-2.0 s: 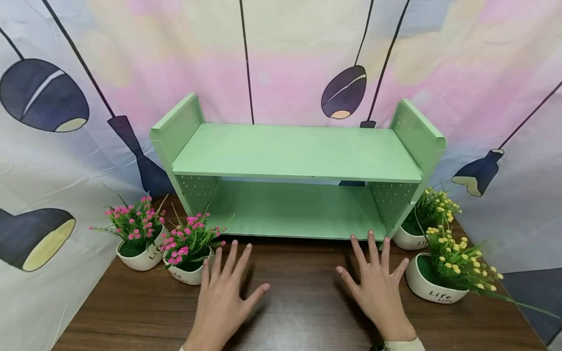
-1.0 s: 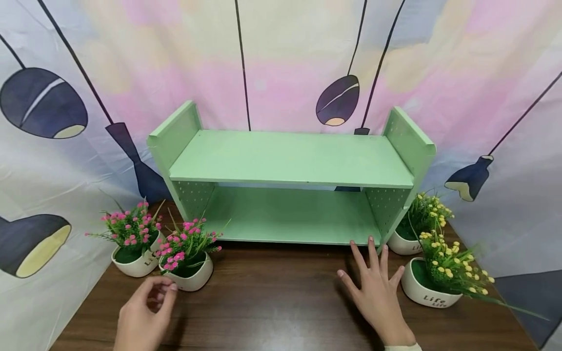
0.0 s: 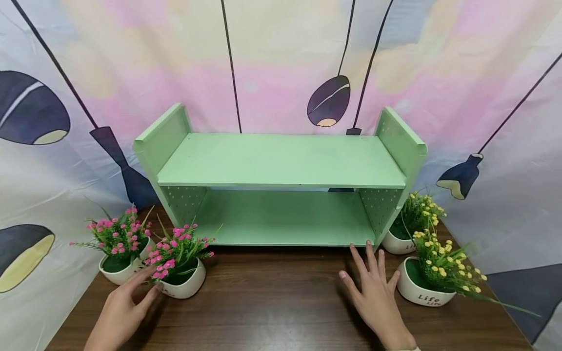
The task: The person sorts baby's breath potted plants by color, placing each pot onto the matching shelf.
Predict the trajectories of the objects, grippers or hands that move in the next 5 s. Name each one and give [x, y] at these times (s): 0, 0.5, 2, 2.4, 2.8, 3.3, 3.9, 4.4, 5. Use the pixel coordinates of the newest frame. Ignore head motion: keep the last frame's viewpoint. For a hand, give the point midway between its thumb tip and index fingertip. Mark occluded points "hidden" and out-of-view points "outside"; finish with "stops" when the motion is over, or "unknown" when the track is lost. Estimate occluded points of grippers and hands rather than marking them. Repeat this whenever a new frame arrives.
white pot with pink baby's breath: [180, 268] [180, 266] [192, 272] [196, 275] [199, 276] [200, 275] [201, 275] [215, 268] [226, 256]
left hand: [150, 278] [154, 286] [179, 296] [180, 300] [181, 301] [183, 301] [185, 305] [196, 297] [206, 281]

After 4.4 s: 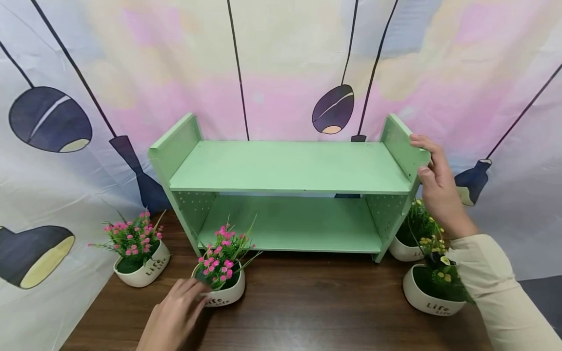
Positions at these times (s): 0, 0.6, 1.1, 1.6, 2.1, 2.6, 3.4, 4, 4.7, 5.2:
white pot with pink baby's breath: [222, 271] [233, 259] [241, 248] [245, 240] [247, 232] [242, 225] [244, 222] stops
left hand: [203, 299] [214, 283] [222, 271] [226, 263] [230, 252] [226, 242] [229, 234] [229, 232] [207, 249] [153, 255]

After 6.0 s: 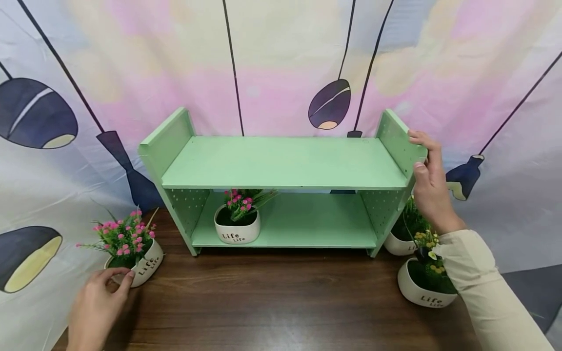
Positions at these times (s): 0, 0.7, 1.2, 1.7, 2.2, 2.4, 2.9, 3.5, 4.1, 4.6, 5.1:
white pot with pink baby's breath: [130, 252] [130, 252] [132, 255] [136, 262] [150, 265] [158, 267] [177, 271] [199, 271] [221, 269] [234, 267] [245, 267]
left hand: [121, 273] [122, 273] [120, 276] [126, 284] [136, 290] [140, 292] [159, 297] [182, 291] [201, 290] [215, 288] [227, 289]

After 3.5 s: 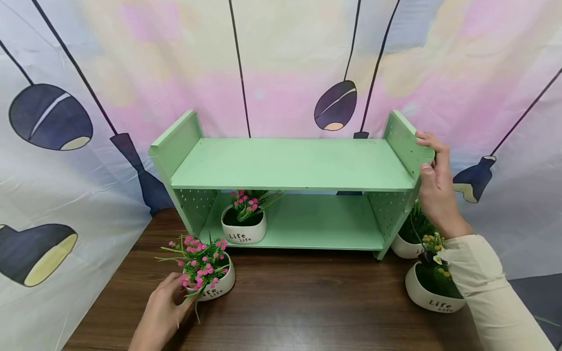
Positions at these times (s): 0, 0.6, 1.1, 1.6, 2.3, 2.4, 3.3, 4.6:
white pot with pink baby's breath: [206, 269] [227, 268] [240, 266] [251, 267] [263, 269] [264, 269] [278, 268] [316, 269]
left hand: [190, 289] [208, 289] [222, 286] [233, 288] [243, 288] [244, 288] [257, 289] [293, 289]

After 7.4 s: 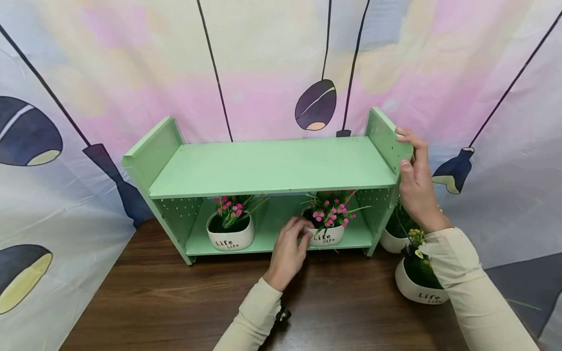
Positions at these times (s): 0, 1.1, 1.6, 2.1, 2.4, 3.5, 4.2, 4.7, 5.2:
left hand: [307, 232] [303, 231] [283, 241] [187, 203] [135, 173] [138, 151] [130, 154] stops
right hand: [394, 145] [394, 144] [394, 145] [395, 147] [395, 146] [394, 146] [392, 152] [416, 215] [414, 294]

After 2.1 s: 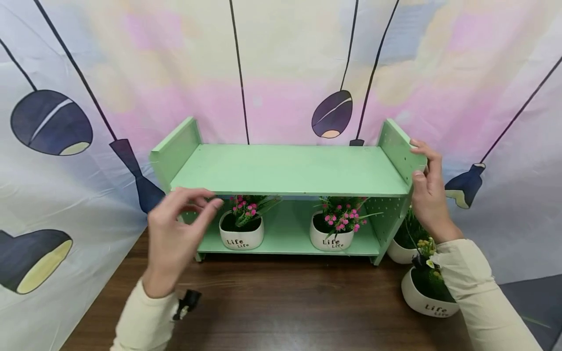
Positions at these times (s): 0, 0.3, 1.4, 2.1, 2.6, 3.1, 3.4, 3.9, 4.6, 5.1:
white pot with yellow baby's breath: [431, 286] [431, 286] [431, 286] [431, 286] [431, 286] [431, 286] [431, 286] [431, 286] [445, 286] [449, 294]
left hand: [208, 199] [162, 168] [165, 147] [156, 150] stops
right hand: [409, 158] [409, 157] [408, 157] [406, 163] [428, 224] [422, 303] [433, 321] unknown

